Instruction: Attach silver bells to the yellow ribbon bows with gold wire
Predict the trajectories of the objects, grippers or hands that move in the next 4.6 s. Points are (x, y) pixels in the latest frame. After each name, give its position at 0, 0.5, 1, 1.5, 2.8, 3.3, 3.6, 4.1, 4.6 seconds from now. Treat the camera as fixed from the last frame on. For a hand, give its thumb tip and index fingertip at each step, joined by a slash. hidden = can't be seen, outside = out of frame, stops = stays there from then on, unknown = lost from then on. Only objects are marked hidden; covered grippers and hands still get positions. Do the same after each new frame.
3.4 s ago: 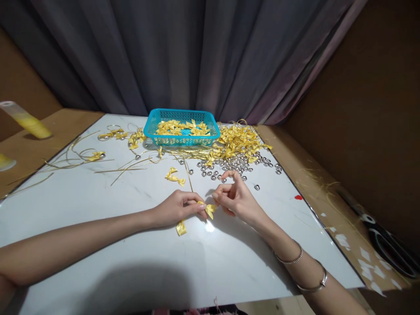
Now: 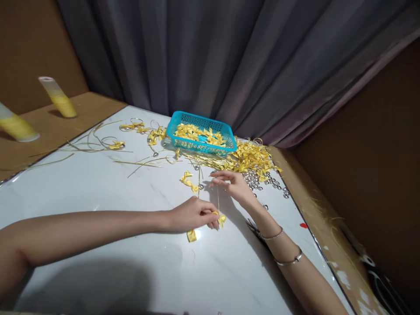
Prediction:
yellow ribbon bow: (220, 219) (222, 217) hidden hidden (239, 225) stops
gold wire: (219, 199) (236, 197) (255, 183) hidden (249, 210) (247, 208) (246, 206) hidden hidden
left hand: (219, 217)/(220, 227) (221, 216)/(222, 225) (242, 187)/(252, 186) (236, 172)/(240, 175) (227, 219)/(232, 219) (227, 223)/(235, 222) stops
right hand: (211, 182)/(210, 179) (238, 188)/(236, 187) (257, 183)/(253, 181) (245, 176)/(240, 175) (253, 209)/(247, 206) (251, 203)/(247, 198) (254, 207)/(245, 201) (246, 209)/(237, 204) (249, 217)/(248, 219)

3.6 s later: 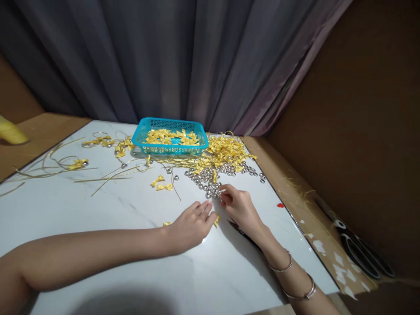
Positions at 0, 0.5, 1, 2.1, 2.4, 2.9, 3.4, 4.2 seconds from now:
yellow ribbon bow: (216, 221) (216, 222) (216, 221) (214, 191) (212, 190) stops
silver bell: (213, 196) (214, 197) (213, 200) (221, 198) (217, 201) (212, 203) (209, 205) (213, 204)
left hand: (201, 220)/(211, 216) (203, 220)/(213, 215) (203, 220)/(211, 215) (210, 192)/(212, 195) (211, 191)/(213, 194) (209, 184)/(208, 190) stops
right hand: (227, 198)/(218, 194) (220, 201)/(211, 199) (224, 209)/(222, 211) (224, 200)/(222, 202) (216, 197)/(213, 196) (218, 197)/(221, 196) (217, 200)/(216, 204) (215, 192)/(217, 198)

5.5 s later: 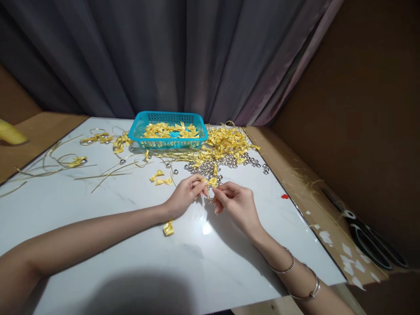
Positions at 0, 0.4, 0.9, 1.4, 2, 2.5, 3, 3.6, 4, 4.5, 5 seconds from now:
yellow ribbon bow: (210, 182) (210, 182) (209, 183) (211, 185) (209, 181) (215, 189) (218, 200) (217, 197) (216, 193) (217, 194) (217, 190)
silver bell: (210, 200) (209, 202) (209, 201) (210, 202) hidden hidden (217, 212) (213, 207) (211, 205) stops
left hand: (210, 182)/(208, 187) (208, 182)/(208, 190) (207, 184)/(208, 191) (208, 186)/(209, 193) (206, 183)/(206, 188) (210, 190)/(211, 195) (213, 197)/(215, 203) (213, 195)/(216, 200) (212, 192)/(213, 199) stops
right hand: (213, 187)/(215, 197) (213, 189)/(212, 199) (213, 190)/(213, 199) (212, 189)/(212, 199) (210, 191)/(209, 193) (216, 181)/(218, 193) (211, 187)/(215, 202) (210, 190)/(216, 200) (211, 186)/(223, 195) (212, 185)/(225, 194) (215, 181)/(226, 191)

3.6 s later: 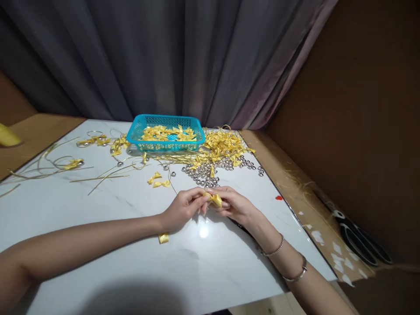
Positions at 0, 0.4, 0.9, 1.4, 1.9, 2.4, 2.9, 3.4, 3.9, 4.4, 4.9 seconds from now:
yellow ribbon bow: (214, 199) (213, 195) (213, 195) (213, 192) (211, 190) (212, 191) (212, 189) (208, 186) (208, 185) (209, 185) (212, 189)
gold wire: hidden hidden hidden hidden hidden (225, 178) (223, 179) (209, 191) (211, 190) (214, 189) hidden
silver bell: (210, 209) (208, 206) (208, 206) (210, 204) (209, 199) (209, 195) (208, 192) (206, 193) (208, 192) (210, 190) (211, 194)
left hand: (210, 196)/(212, 202) (209, 194)/(210, 200) (212, 194)/(211, 200) (211, 193)/(210, 197) (210, 190)/(209, 194) (210, 193)/(209, 191) (209, 187)/(206, 192) (205, 188)/(205, 193) (205, 188)/(204, 192) (206, 185)/(204, 190) (208, 188)/(207, 192)
right hand: (207, 191)/(213, 201) (208, 188)/(219, 196) (209, 186)/(221, 195) (211, 182)/(222, 193) (208, 185)/(214, 195) (233, 169)/(244, 180) (229, 174)/(238, 187) (210, 192)/(216, 206) (211, 189)/(213, 199) (218, 186)/(226, 194) (217, 182)/(214, 178)

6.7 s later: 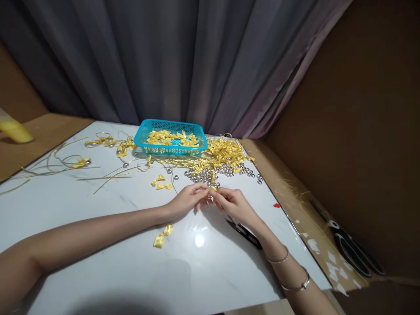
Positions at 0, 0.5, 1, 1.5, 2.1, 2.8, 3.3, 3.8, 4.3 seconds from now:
yellow ribbon bow: (212, 190) (168, 199) (149, 207) (153, 202) (155, 199) (152, 200) (157, 199) (160, 203) (157, 208)
gold wire: hidden hidden hidden hidden (167, 202) (168, 199) (169, 204) (174, 202) (168, 186)
silver bell: (210, 199) (184, 204) (153, 211) (155, 205) (155, 202) (156, 203) (159, 204) (161, 208) hidden
left hand: (213, 190)/(212, 192) (177, 191)/(179, 204) (156, 194)/(162, 209) (159, 193)/(161, 207) (159, 193)/(161, 205) (158, 194)/(161, 205) (161, 195)/(163, 208) (163, 200)/(164, 211) (161, 203)/(167, 209)
right hand: (211, 192)/(220, 208) (170, 212)/(172, 211) (155, 203)/(170, 213) (158, 197)/(168, 208) (171, 202)/(168, 205) (172, 200)/(171, 201) (173, 204)/(174, 208) (176, 191)/(177, 191) (173, 167)/(168, 168)

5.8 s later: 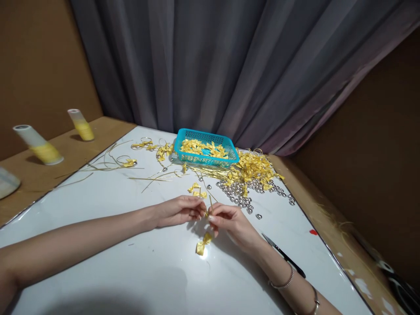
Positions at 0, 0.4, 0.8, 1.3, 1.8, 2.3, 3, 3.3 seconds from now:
gold wire: (209, 205) (210, 210) (206, 222) (209, 234) (206, 236) (207, 234) (208, 230) (209, 227)
left hand: (203, 200)/(204, 209) (201, 202)/(200, 209) (200, 221)/(197, 232) (207, 239)/(204, 247) (205, 236)/(202, 243) (208, 232)/(206, 243) (207, 228)/(206, 239) (207, 224)/(208, 237)
right hand: (210, 219)/(211, 220) (215, 212)/(212, 220) (213, 225)/(212, 217) (215, 235)/(210, 222) (210, 237)/(208, 242) (208, 235)/(209, 240) (212, 235)/(209, 237) (211, 230)/(209, 236)

